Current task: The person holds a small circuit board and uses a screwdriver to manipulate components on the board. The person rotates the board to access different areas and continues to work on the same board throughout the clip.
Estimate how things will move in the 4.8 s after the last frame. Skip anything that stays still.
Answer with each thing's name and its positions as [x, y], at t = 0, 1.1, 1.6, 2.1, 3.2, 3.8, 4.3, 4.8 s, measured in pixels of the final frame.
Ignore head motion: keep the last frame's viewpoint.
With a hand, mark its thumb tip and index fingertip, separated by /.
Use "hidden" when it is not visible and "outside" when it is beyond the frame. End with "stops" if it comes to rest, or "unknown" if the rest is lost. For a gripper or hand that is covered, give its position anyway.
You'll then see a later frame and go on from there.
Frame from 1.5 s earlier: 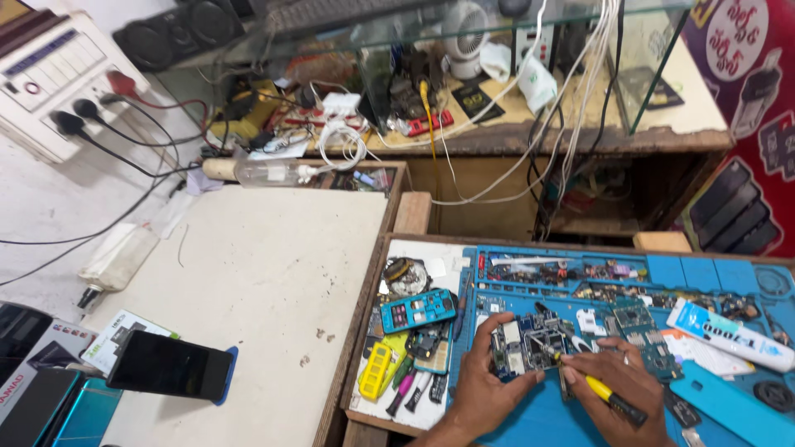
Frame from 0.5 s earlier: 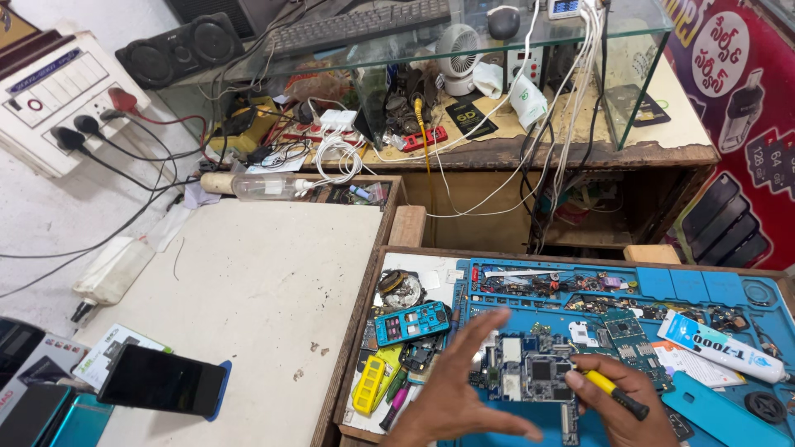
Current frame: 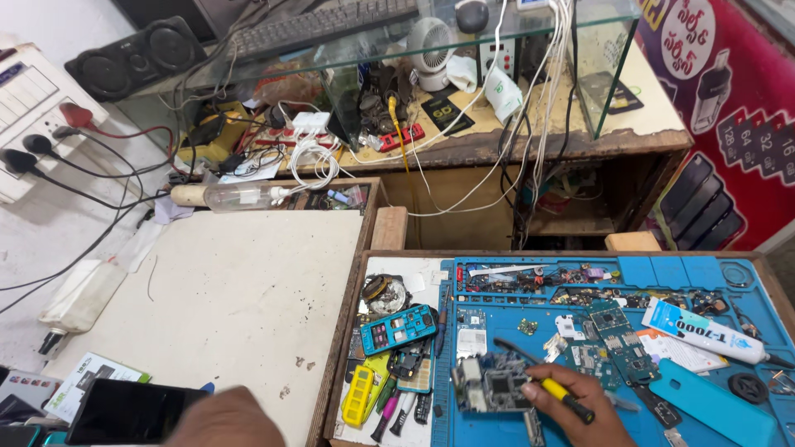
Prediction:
small blue circuit board: [497, 384] [517, 361] [524, 349] [527, 346] [527, 351] [491, 333] [504, 345] [500, 344]
yellow and black screwdriver: [556, 390] [575, 379] [588, 369] [591, 366] [594, 366] [614, 393] [578, 387] [569, 402]
right hand: [531, 392]/[525, 381] [551, 369]/[551, 355] [561, 362]/[559, 351] [565, 358]/[563, 344] [569, 360]/[566, 348] [597, 374]/[577, 352] [563, 385]/[562, 365] [552, 385]/[551, 365]

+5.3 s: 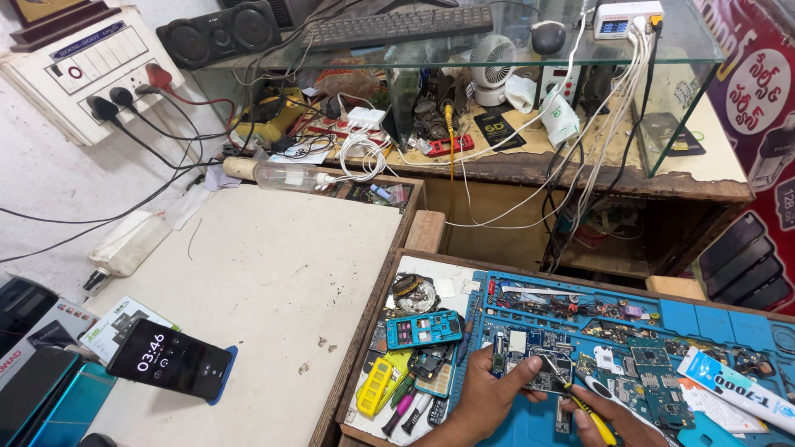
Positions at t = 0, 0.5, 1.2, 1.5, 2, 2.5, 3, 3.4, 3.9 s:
yellow and black screwdriver: [591, 416] [599, 417] [589, 421] [583, 425] [588, 422] [594, 420] [579, 426] [578, 425] [599, 415]
left hand: [536, 361]/[541, 363] [528, 357]/[534, 358] [519, 346]/[529, 349] [525, 350]/[535, 353] [524, 349]/[534, 352] [532, 357]/[534, 353] [521, 352]/[541, 352] [529, 358]/[547, 356] [539, 368]/[553, 367]
right hand: [579, 411]/[580, 391] [582, 409]/[583, 391] [574, 415]/[573, 393] [566, 416]/[566, 398] [574, 409]/[571, 395] [578, 409]/[574, 390] [564, 411]/[563, 396] [560, 411]/[563, 391] [579, 401]/[581, 382]

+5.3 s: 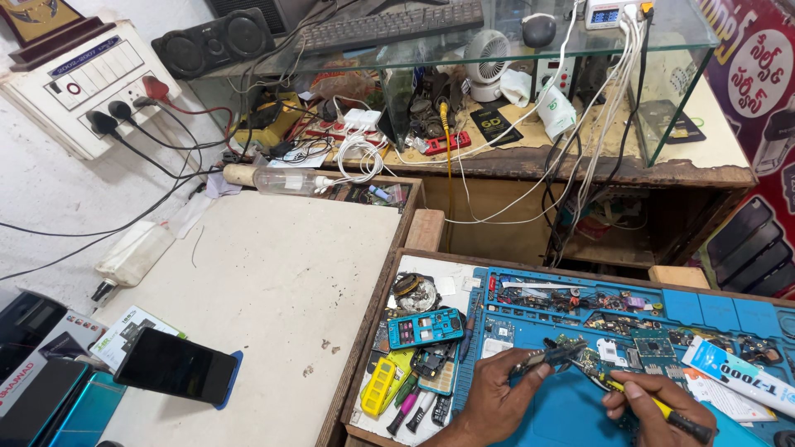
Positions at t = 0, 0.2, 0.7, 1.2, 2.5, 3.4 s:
small blue circuit board: [548, 358] [545, 351] [545, 356] [531, 349] [539, 351] [539, 347]
yellow and black screwdriver: [646, 401] [639, 400] [646, 400] [616, 415] [611, 416] [595, 423]
left hand: [544, 368]/[548, 362] [540, 362]/[547, 363] [545, 366]/[556, 367] [523, 346]/[533, 340] [559, 393]/[521, 319] [552, 385]/[518, 319]
right hand: [633, 386]/[621, 375] [632, 389]/[619, 377] [629, 388]/[620, 376] [594, 403]/[589, 384] [589, 402]/[589, 383] [570, 403]/[573, 391]

